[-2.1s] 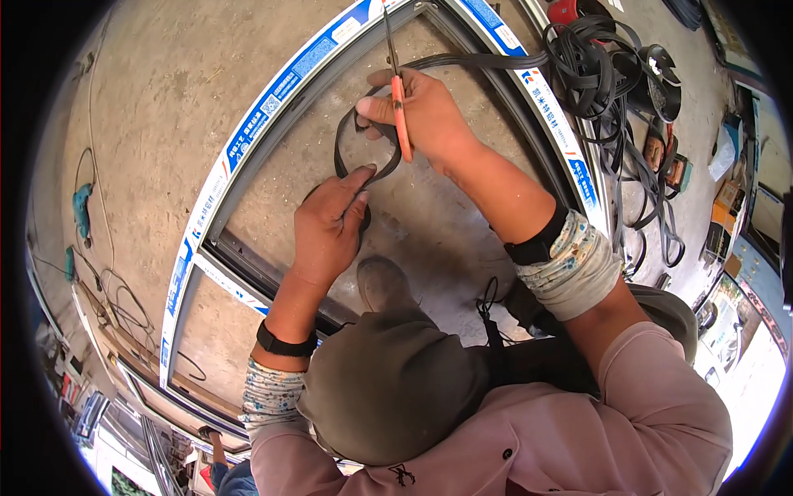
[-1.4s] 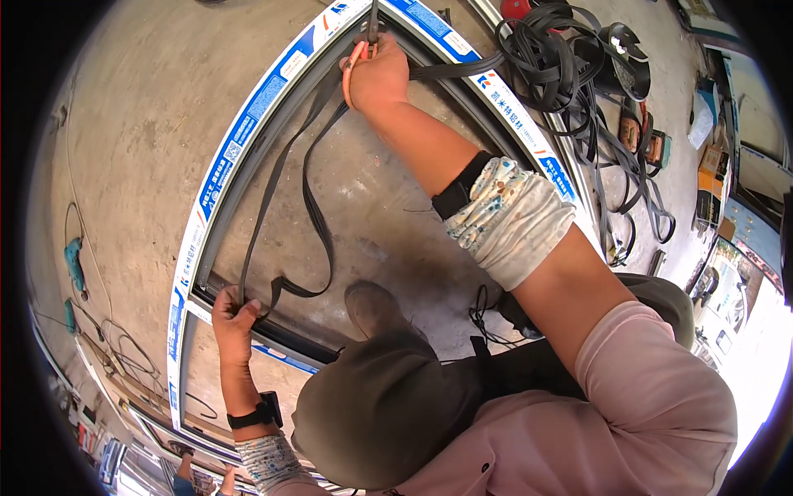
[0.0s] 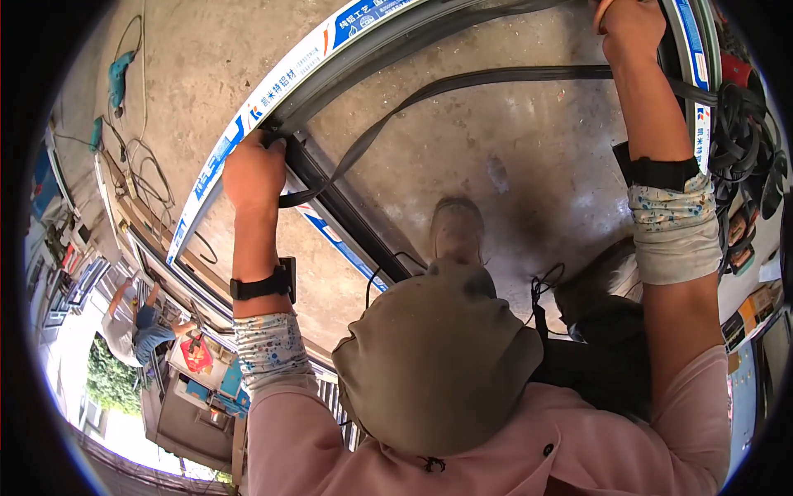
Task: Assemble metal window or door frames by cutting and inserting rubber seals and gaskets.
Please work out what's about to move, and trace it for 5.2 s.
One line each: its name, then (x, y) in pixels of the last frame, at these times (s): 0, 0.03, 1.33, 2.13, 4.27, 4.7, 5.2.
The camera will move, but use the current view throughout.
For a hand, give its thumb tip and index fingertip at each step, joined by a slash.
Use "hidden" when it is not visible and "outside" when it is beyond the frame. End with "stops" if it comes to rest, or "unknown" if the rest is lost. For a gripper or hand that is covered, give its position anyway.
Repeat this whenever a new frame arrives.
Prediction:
orange-handled scissors: (602, 12) (606, 13) (631, 35) (441, 206) hidden outside (283, 67)
long tangled black rubber seal strip: (465, 79) (468, 78) (506, 77) (634, 199) hidden hidden hidden
short black rubber seal strip: hidden hidden hidden hidden (286, 96) (235, 28) (222, 6)
short black rubber seal strip: hidden hidden hidden hidden (294, 112) (274, 182) (219, 184)
left hand: (278, 142)/(267, 143) (282, 136)/(270, 138) (279, 141)/(284, 145) (356, 184)/(324, 171) (296, 121)/(285, 119) (279, 205)/(249, 197) (207, 247)/(211, 243)
right hand: outside outside (614, 10)/(629, 2) (405, 252)/(416, 178) unknown

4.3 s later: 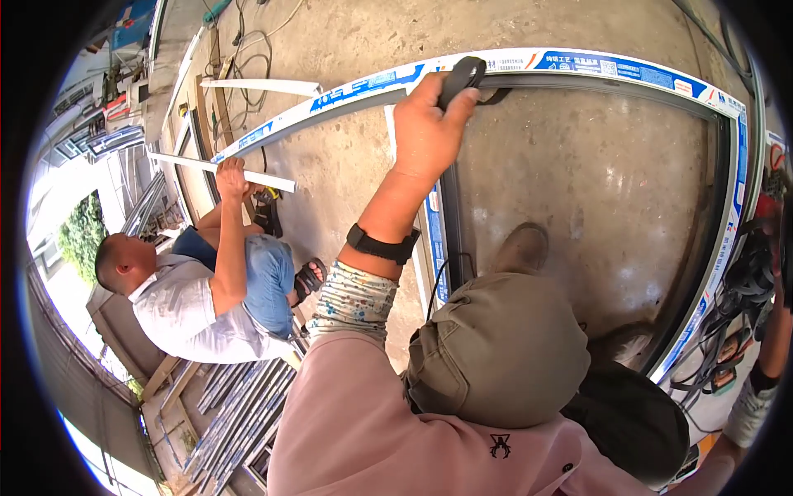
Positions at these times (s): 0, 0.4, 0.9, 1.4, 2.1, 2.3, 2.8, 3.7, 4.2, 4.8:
orange-handled scissors: hidden outside (449, 57) (469, 55) (466, 64) (458, 74) (396, 51) (597, 21) stops
short black rubber seal strip: (462, 77) (455, 5) outside outside stops
short black rubber seal strip: (477, 89) (455, 121) (326, 115) (314, 125) (320, 111) (332, 107) (313, 106) (594, 18) (614, 113) (596, 109)
left hand: (478, 95)/(464, 90) (428, 144)/(409, 122) (267, 167)/(271, 167) (304, 138)/(315, 134) (301, 148)/(319, 142) (304, 146)/(323, 140) (250, 118)/(248, 123) outside (443, 51)/(453, 46) (442, 99)/(443, 97)
right hand: (772, 176)/(759, 164) (452, 8)/outside (413, 57)/(425, 36) (436, 62)/(443, 39) (432, 73)/(434, 43) (428, 75)/(432, 46) (397, 63)/(412, 53) (621, 41)/(593, 47) (695, 179)/(687, 174) (703, 150)/(702, 151)

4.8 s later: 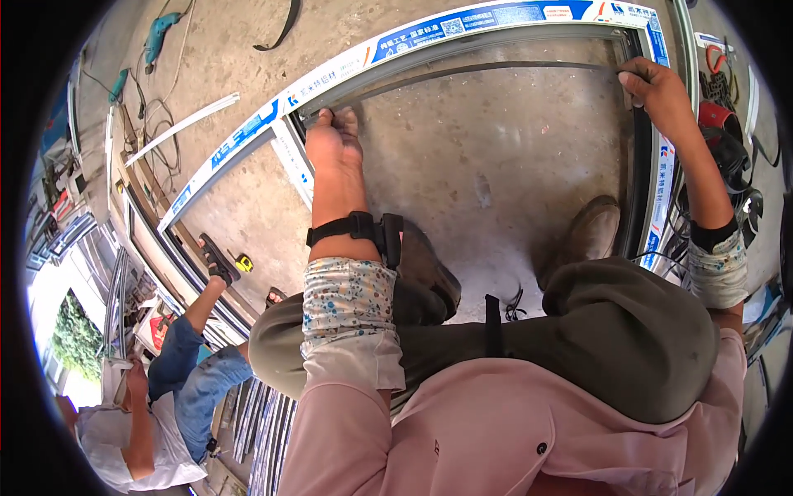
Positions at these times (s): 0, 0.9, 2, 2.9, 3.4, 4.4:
short black rubber seal strip: (477, 67) (479, 48) (485, 43) (509, 46) (512, 35) (525, 37)
left hand: (324, 110)/(325, 108) (319, 106)/(329, 102) (348, 90)/(353, 91) (409, 66)/(414, 65) (426, 58)/(433, 59) (468, 46)/(471, 48)
right hand: (622, 75)/(623, 75) (616, 47)/(622, 43) (608, 35)/(618, 32) (580, 38)/(581, 45) (584, 31)/(581, 41) (586, 35)/(588, 42)

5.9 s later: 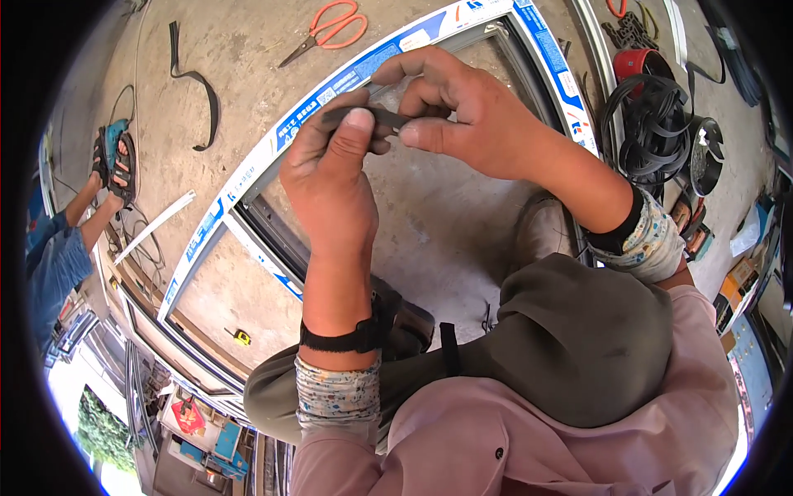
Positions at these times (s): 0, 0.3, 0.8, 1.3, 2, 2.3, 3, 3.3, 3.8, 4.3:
short black rubber seal strip: (384, 119) (391, 135) (344, 119) (352, 113) (377, 89) (383, 92) (404, 90) (390, 78) (388, 80) (370, 92)
left hand: (360, 109)/(364, 93) (264, 178)/(266, 176) (258, 190)/(262, 187) (254, 195)/(260, 187) (271, 168)/(281, 163) (279, 163)/(286, 161) (290, 153)/(295, 151) (295, 152)/(297, 150) (305, 146)/(310, 146) (321, 129)/(324, 126)
right hand: (410, 130)/(389, 83) (513, 119)/(492, 105) (461, 58)/(465, 48) (484, 48)/(491, 47) (496, 41)/(500, 39) (473, 42)/(478, 38) (475, 38)/(475, 44) (479, 39)/(476, 48) (479, 42)/(477, 47) (473, 37)/(464, 39)

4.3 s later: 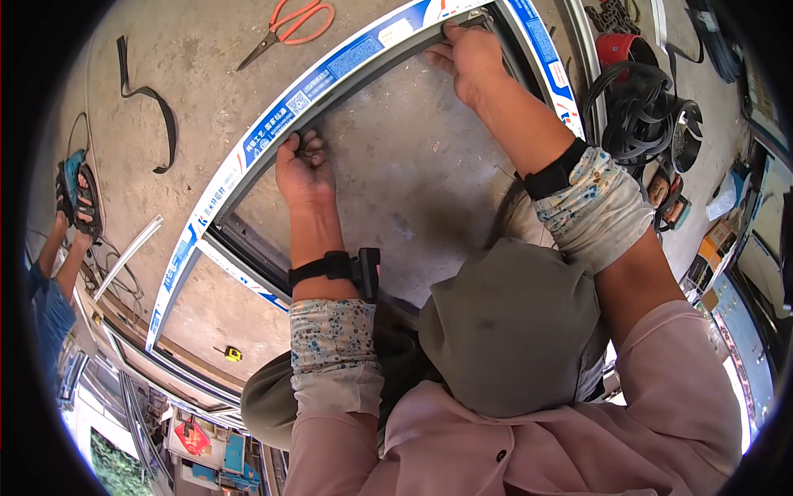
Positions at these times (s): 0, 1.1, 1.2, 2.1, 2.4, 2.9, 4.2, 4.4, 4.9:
short black rubber seal strip: (341, 89) (337, 91) (337, 90) (354, 82) (353, 80) (338, 91) (319, 109) stops
left hand: (290, 134)/(293, 130) (358, 79)/(363, 76) (359, 78)/(365, 76) (410, 50)/(413, 49) (423, 43)/(424, 42) (413, 46)/(412, 48) (283, 139)/(288, 141) (259, 167)/(265, 168) (252, 172)/(259, 171)
right hand: (451, 24)/(440, 26) (369, 73)/(372, 69) (367, 71)/(369, 66) (439, 26)/(434, 31) (441, 26)/(439, 33) (469, 19)/(449, 29) (348, 85)/(351, 94) (345, 87)/(347, 91) (350, 82)/(349, 89)

